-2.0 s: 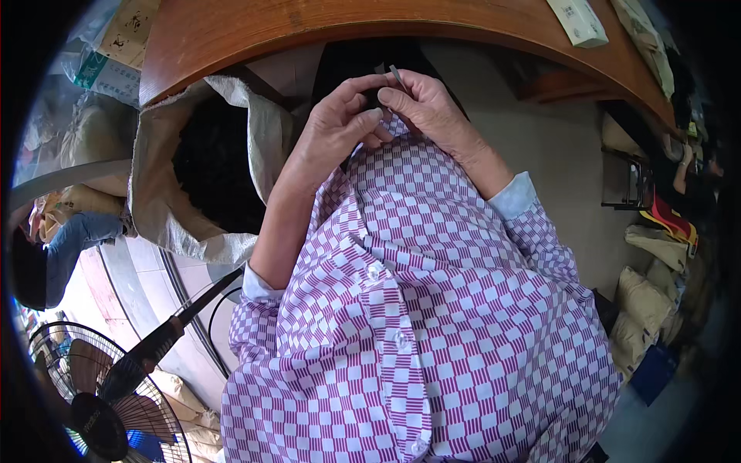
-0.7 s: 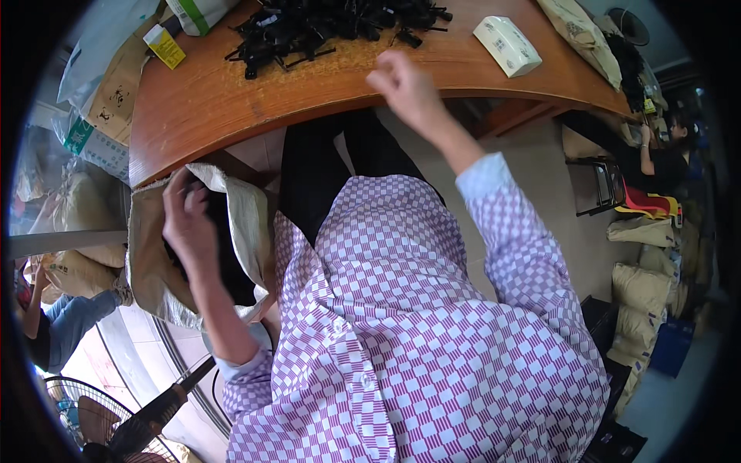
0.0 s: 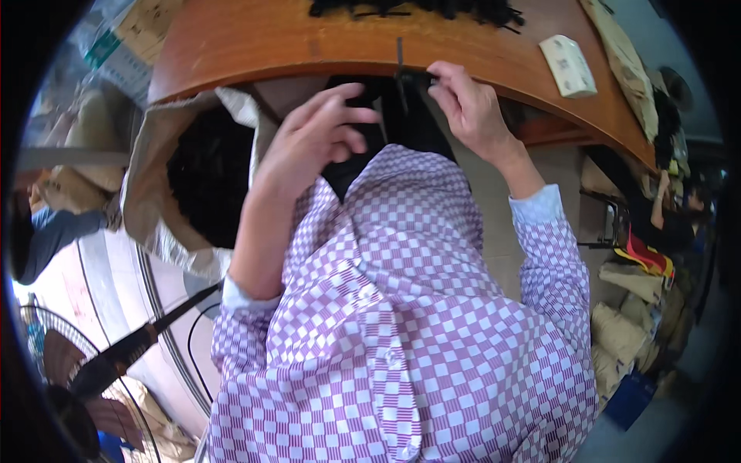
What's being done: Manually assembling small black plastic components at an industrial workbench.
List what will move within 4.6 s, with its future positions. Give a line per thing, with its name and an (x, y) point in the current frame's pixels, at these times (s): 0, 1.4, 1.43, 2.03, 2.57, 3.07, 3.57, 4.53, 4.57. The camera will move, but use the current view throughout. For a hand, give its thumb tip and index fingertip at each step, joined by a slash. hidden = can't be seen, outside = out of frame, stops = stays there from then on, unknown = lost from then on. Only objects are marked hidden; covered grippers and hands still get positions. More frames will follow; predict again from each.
thin metal blade tool: hidden (367, 134) (367, 132) (402, 115) (405, 117) (395, 119) (367, 124) hidden hidden
small black plastic part: (415, 79) (359, 136) (359, 134) (354, 136) (369, 143) (369, 142) (363, 118) hidden hidden
left hand: (335, 97)/(357, 91) (362, 147)/(360, 125) (361, 146)/(359, 124) (346, 129)/(358, 106) (356, 137)/(373, 115) (375, 152)/(386, 126) (360, 132)/(364, 105) (222, 128)/(213, 104) (212, 133)/(202, 109)
right hand: (436, 88)/(437, 66) (374, 141)/(370, 140) (372, 140)/(369, 138) (383, 128)/(379, 124) (384, 137)/(381, 124) (376, 135)/(372, 131) (377, 126)/(356, 119) (441, 52)/(443, 48) (461, 43)/(465, 38)

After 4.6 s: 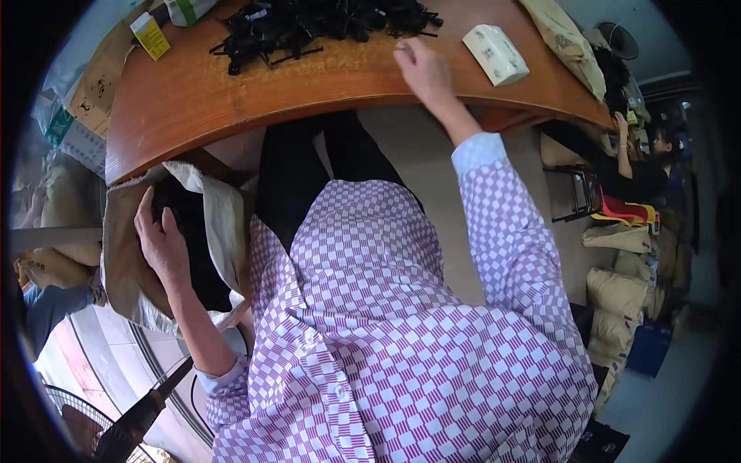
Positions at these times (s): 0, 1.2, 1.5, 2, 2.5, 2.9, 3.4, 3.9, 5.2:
thin metal blade tool: hidden hidden hidden (303, 79) (317, 108) (304, 136) (294, 138) (320, 115) (299, 128)
small black plastic part: hidden hidden hidden (274, 90) (298, 119) (294, 137) (288, 141) (276, 136) (294, 128)
left hand: (170, 207)/(157, 187) (239, 154)/(247, 155) (137, 207)/(136, 203) (292, 129)/(256, 104) (313, 131)/(303, 109) (305, 144)/(301, 130) (291, 150)/(288, 133) (270, 131)/(277, 111) (296, 140)/(292, 116)
right hand: (382, 61)/(386, 55) (294, 96)/(294, 84) (289, 60)/(291, 54) (291, 91)/(287, 94) (306, 122)/(307, 124) (309, 136)/(304, 143) (297, 142)/(295, 144) (307, 125)/(297, 122) (304, 125)/(289, 126)

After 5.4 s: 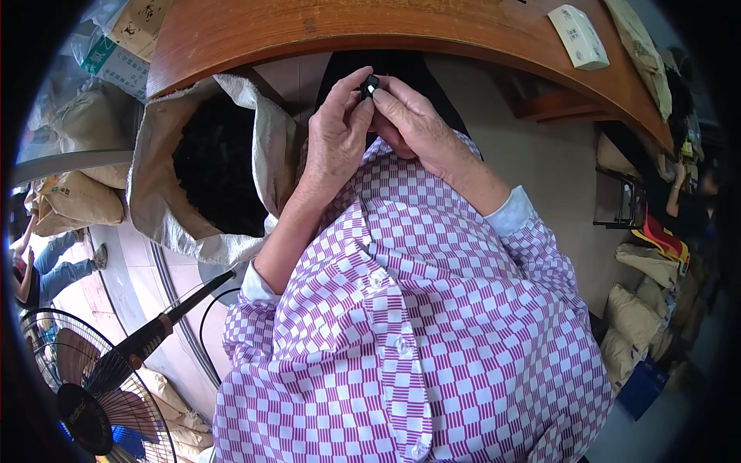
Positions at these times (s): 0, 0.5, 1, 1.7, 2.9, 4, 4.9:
thin metal blade tool: (372, 90) (337, 86) outside (382, 65) (365, 101) (400, 93) (360, 93)
small black plastic part: (368, 87) (335, 83) hidden hidden hidden hidden hidden
small black plastic part: hidden hidden hidden (355, 74) (357, 102) (376, 124) (356, 90)
left hand: (368, 103)/(368, 72) (335, 101)/(335, 68) (214, 149)/(200, 129) (357, 92)/(342, 41) (362, 116)/(355, 93) (374, 118)/(390, 95) (355, 105)/(358, 76)
right hand: (378, 89)/(362, 83) (343, 83)/(325, 79) outside (372, 75)/(377, 90) (367, 107)/(367, 107) (388, 109)/(378, 108) (367, 93)/(348, 87)

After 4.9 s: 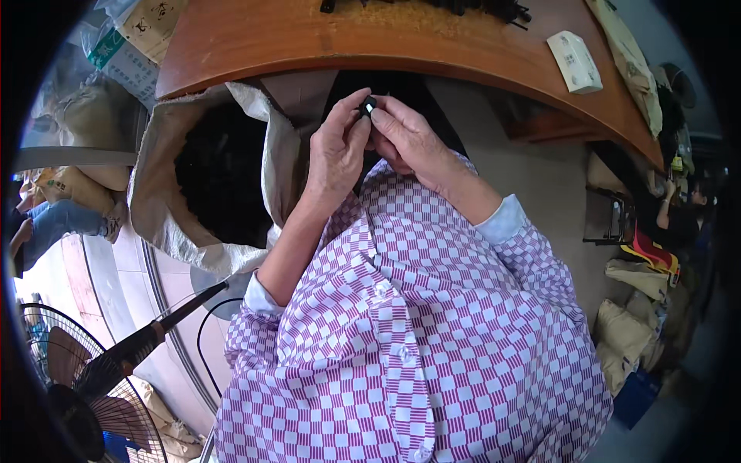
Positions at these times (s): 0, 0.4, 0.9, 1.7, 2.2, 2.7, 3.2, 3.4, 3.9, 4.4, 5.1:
thin metal blade tool: (370, 109) (344, 104) hidden hidden hidden (386, 130) (381, 128) (369, 117) (442, 115) (415, 117) (397, 121)
small black plastic part: (367, 106) (340, 104) hidden hidden hidden hidden hidden hidden hidden hidden hidden
small black plastic part: hidden hidden hidden (320, 91) (381, 143) (372, 125) (369, 128) (360, 121) (387, 117) (396, 142) (390, 121)
left hand: (365, 120)/(369, 93) (339, 117)/(340, 88) (228, 153)/(217, 133) (279, 99)/(316, 84) (362, 127)/(391, 116) (384, 137)/(377, 113) (376, 142)/(371, 119) (364, 132)/(361, 107) (390, 118)/(389, 99) (392, 138)/(407, 115) (388, 136)/(391, 106)
right hand: (378, 109)/(358, 103) (347, 109)/(332, 105) (335, 11)/outside (348, 84)/(326, 65) (400, 135)/(372, 118) (392, 134)/(384, 134) (387, 135)/(383, 138) (375, 127)/(370, 129) (431, 119)/(420, 122) (408, 127)/(390, 124) (407, 126)/(385, 118)

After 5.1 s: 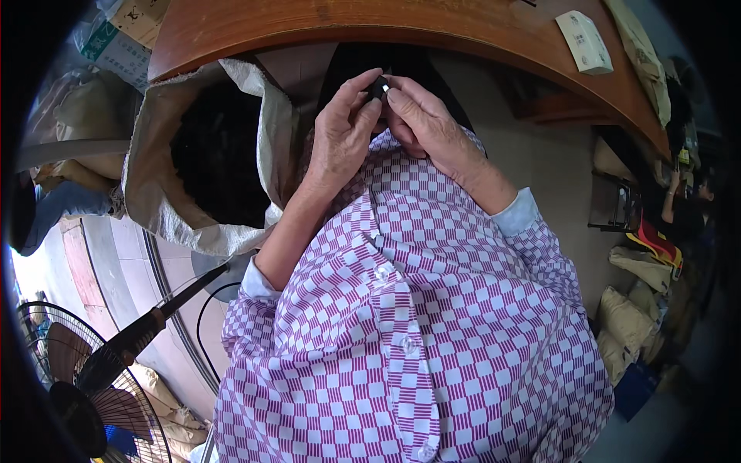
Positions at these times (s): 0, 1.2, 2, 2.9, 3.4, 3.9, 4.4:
thin metal blade tool: (386, 88) hidden (449, 42) (411, 79) (399, 77) (422, 76) (431, 76)
small black plastic part: hidden hidden (416, 45) (405, 75) (391, 82) (377, 69) (405, 95)
left hand: (377, 103)/(380, 74) (223, 118)/(211, 96) (423, 60)/(409, 34) (411, 90)/(410, 64) (395, 89)/(401, 65) (375, 71)/(372, 48) (398, 90)/(406, 73)
right hand: (396, 91)/(374, 86) outside (425, 48)/(422, 48) (420, 79)/(404, 66) (402, 82)/(389, 73) (411, 85)/(397, 83) (419, 88)/(410, 88)

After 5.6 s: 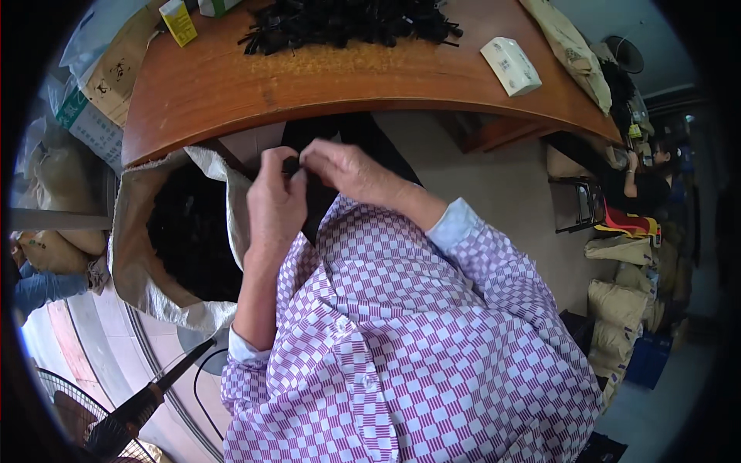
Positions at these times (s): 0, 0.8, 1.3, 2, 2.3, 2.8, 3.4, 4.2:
thin metal blade tool: hidden (420, 19) (354, 144) (335, 160) (331, 164) (344, 157) (361, 149) (331, 155)
small black plastic part: hidden hidden (312, 139) (323, 161) (323, 165) (316, 157) (345, 177) (327, 152)
left hand: (290, 175)/(282, 156) (204, 173)/(192, 158) (303, 139)/(308, 115) (339, 170)/(326, 152) (335, 175)/(325, 156) (329, 163)/(321, 141) (340, 169)/(355, 149) (327, 167)/(327, 140)
right hand: (314, 152)/(312, 151) (407, 26)/(410, 34) (344, 157)/(347, 164) (339, 162)/(337, 171) (336, 167)/(337, 172) (344, 155)/(336, 157) (353, 165)/(340, 160) (338, 156)/(322, 153)

